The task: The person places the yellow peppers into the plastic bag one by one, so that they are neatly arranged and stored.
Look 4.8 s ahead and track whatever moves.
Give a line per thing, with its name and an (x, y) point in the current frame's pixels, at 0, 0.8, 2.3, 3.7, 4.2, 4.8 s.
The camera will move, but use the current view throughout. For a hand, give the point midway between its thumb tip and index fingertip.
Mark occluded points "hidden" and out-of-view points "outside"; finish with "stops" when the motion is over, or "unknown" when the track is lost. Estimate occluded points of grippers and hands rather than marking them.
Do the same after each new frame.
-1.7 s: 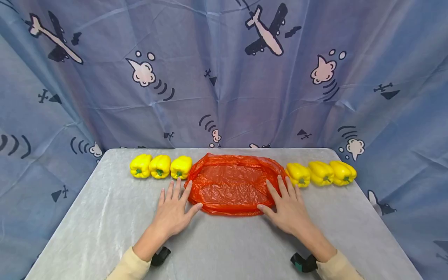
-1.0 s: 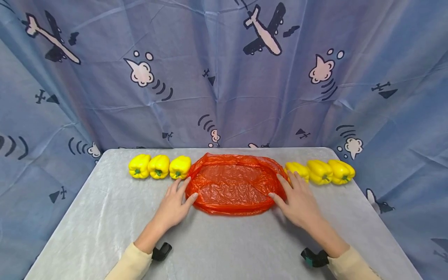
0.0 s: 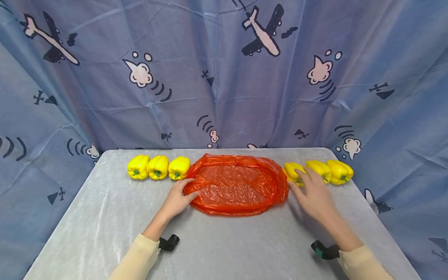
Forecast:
yellow bell pepper: (340, 172) (340, 172) (338, 172) (332, 155) (303, 152) (269, 155)
right hand: (300, 176) (333, 158) (347, 164) (338, 150) (309, 147) (275, 150)

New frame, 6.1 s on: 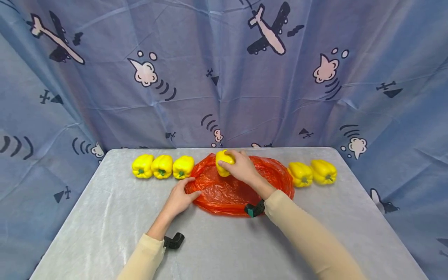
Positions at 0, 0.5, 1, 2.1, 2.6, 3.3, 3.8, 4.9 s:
yellow bell pepper: (225, 163) (218, 169) stops
right hand: (230, 157) (224, 163) (231, 164) (280, 158) (305, 156) (329, 158) (328, 162) (331, 155)

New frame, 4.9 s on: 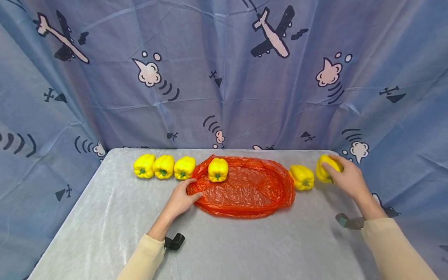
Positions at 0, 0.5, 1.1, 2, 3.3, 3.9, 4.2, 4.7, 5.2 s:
yellow bell pepper: (328, 169) (320, 160) (300, 153) (263, 153) (239, 170) stops
right hand: (333, 159) (326, 150) (305, 143) (268, 144) (243, 160) (246, 160) (253, 159) (268, 153) (285, 151)

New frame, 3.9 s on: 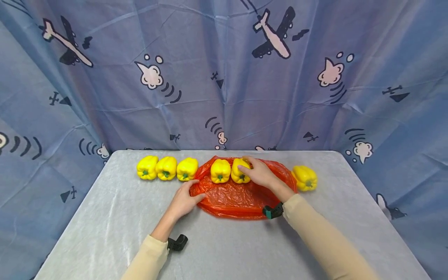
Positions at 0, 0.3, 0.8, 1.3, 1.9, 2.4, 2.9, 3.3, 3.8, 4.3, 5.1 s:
yellow bell pepper: (305, 178) (305, 178) (305, 178) (305, 178) (305, 178) (305, 178) (303, 179) (304, 179) (307, 172) (304, 167) (280, 165)
right hand: (248, 161) (255, 159) (270, 154) (287, 151) (307, 156) (310, 165) (308, 168) (309, 167) (313, 160) (310, 156) (286, 154)

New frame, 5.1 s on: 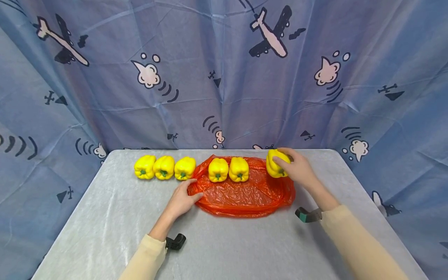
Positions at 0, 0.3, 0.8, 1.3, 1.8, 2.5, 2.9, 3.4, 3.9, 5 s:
yellow bell pepper: (277, 163) (268, 164) (260, 169) stops
right hand: (284, 153) (274, 154) (266, 159) (263, 161) (268, 160) (288, 163) (291, 171) (287, 177) stops

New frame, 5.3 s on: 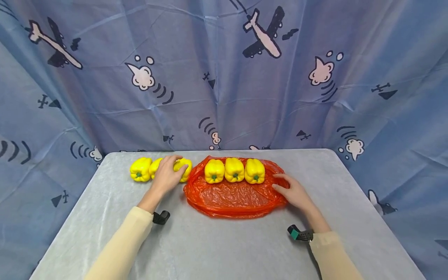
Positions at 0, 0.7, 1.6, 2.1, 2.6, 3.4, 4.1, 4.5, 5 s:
yellow bell pepper: (183, 170) (184, 170) (185, 166) (192, 163) (207, 168) (233, 177) (248, 187) (253, 191) (258, 194)
left hand: (193, 161) (196, 164) (198, 162) (205, 159) (221, 164) (245, 173) (260, 181) (265, 185) (269, 187)

